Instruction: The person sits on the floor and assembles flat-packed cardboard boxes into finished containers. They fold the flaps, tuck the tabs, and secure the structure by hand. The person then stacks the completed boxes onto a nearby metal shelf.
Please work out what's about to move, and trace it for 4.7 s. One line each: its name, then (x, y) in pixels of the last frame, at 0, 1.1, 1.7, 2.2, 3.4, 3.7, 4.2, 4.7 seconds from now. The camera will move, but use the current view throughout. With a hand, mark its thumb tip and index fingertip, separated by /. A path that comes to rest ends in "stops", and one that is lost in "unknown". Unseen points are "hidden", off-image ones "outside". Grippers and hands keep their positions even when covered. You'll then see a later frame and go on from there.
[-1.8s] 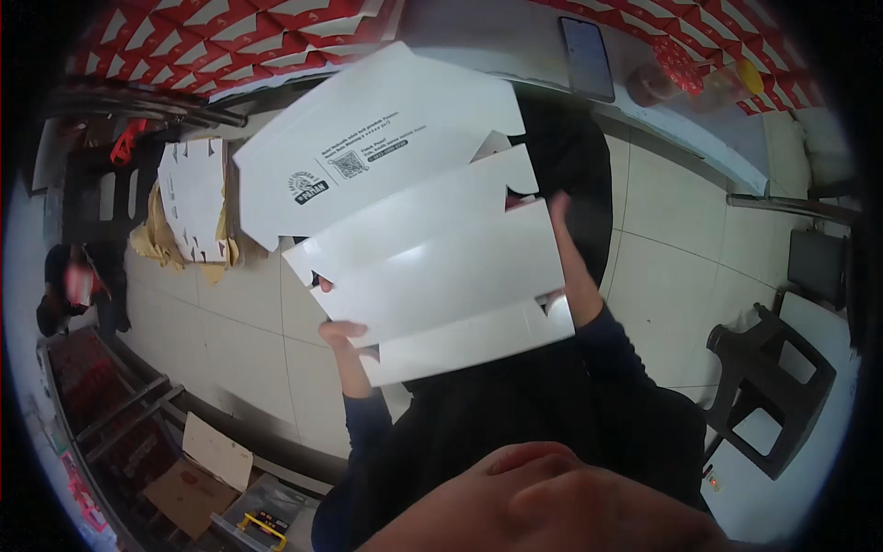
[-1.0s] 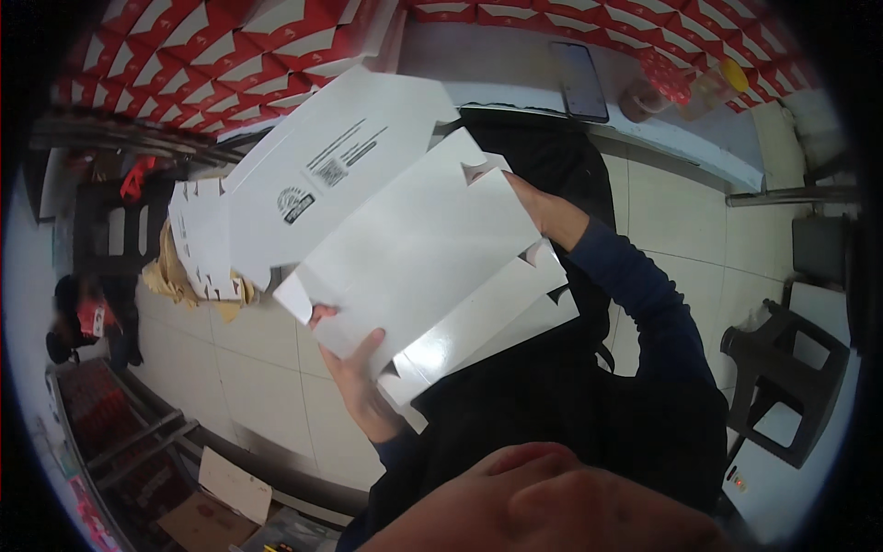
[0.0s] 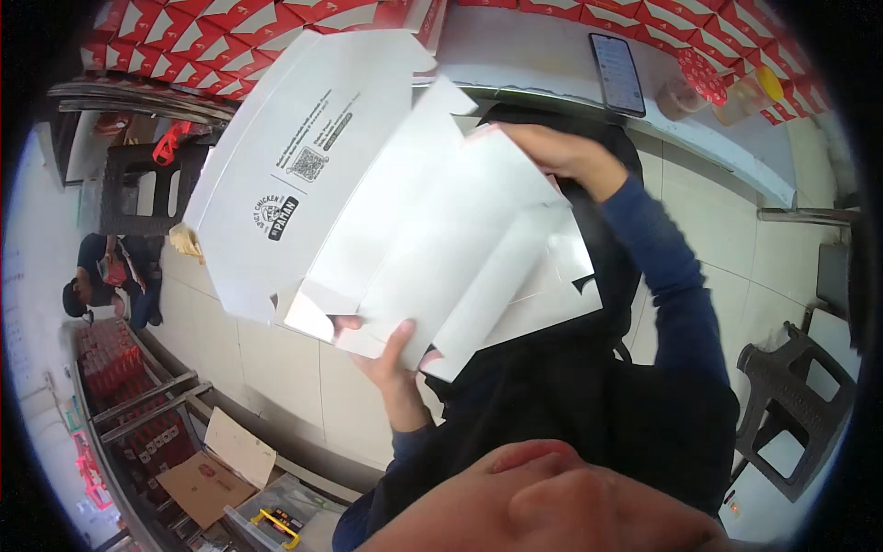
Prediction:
stack of white and red box blanks: (379, 214) (416, 212) (403, 213) (452, 223) (444, 168) (511, 133) (451, 158) (530, 138)
left hand: (412, 324)/(362, 314) (416, 325)/(369, 310) (397, 344)/(349, 325) (450, 354)/(412, 337) (413, 157)/(396, 145) (313, 150)/(387, 128) (387, 101)/(376, 79) (398, 184)/(425, 184)
right hand: (483, 147)/(468, 156) (489, 129)/(464, 144) (478, 82)/(439, 100) (486, 56)/(461, 94) (491, 319)/(461, 250) (633, 219)/(596, 168) (493, 308)/(482, 231) (631, 228)/(614, 163)

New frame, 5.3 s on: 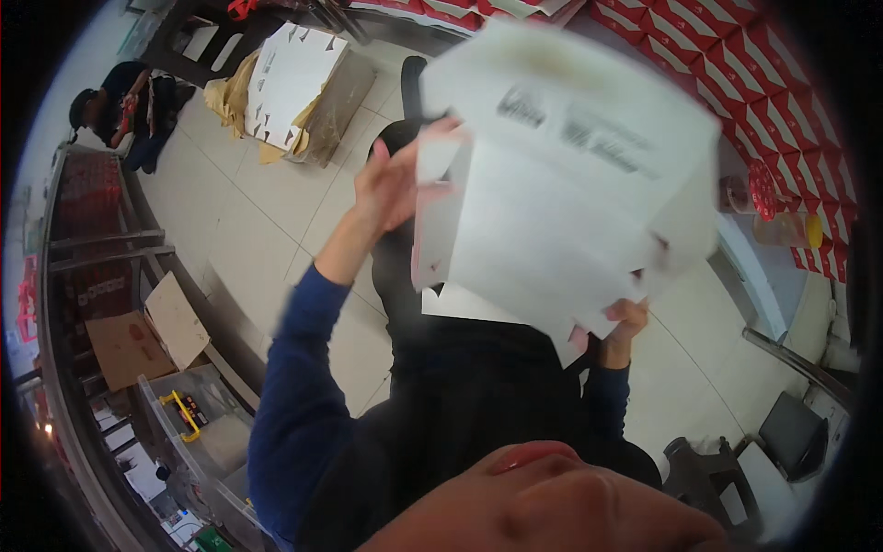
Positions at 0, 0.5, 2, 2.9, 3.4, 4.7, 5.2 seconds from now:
stack of white and red box blanks: (559, 193) (508, 248) (615, 327) (577, 316) (524, 302) stops
stack of white and red box blanks: (462, 306) hidden (501, 205) (495, 234) (524, 238) (531, 259) (521, 227)
left hand: (355, 140)/(450, 138) (339, 146)/(436, 148) (526, 116)/(473, 104) (506, 64)/(461, 83) (459, 332)/(493, 285) (416, 299)/(417, 258) (454, 201)/(449, 189)
right hand: (615, 307)/(614, 255) (641, 248)/(599, 223) (709, 370)/(712, 323) (594, 270)/(591, 219) (588, 268)/(588, 252) (600, 326)/(613, 284) (593, 244)/(598, 233)

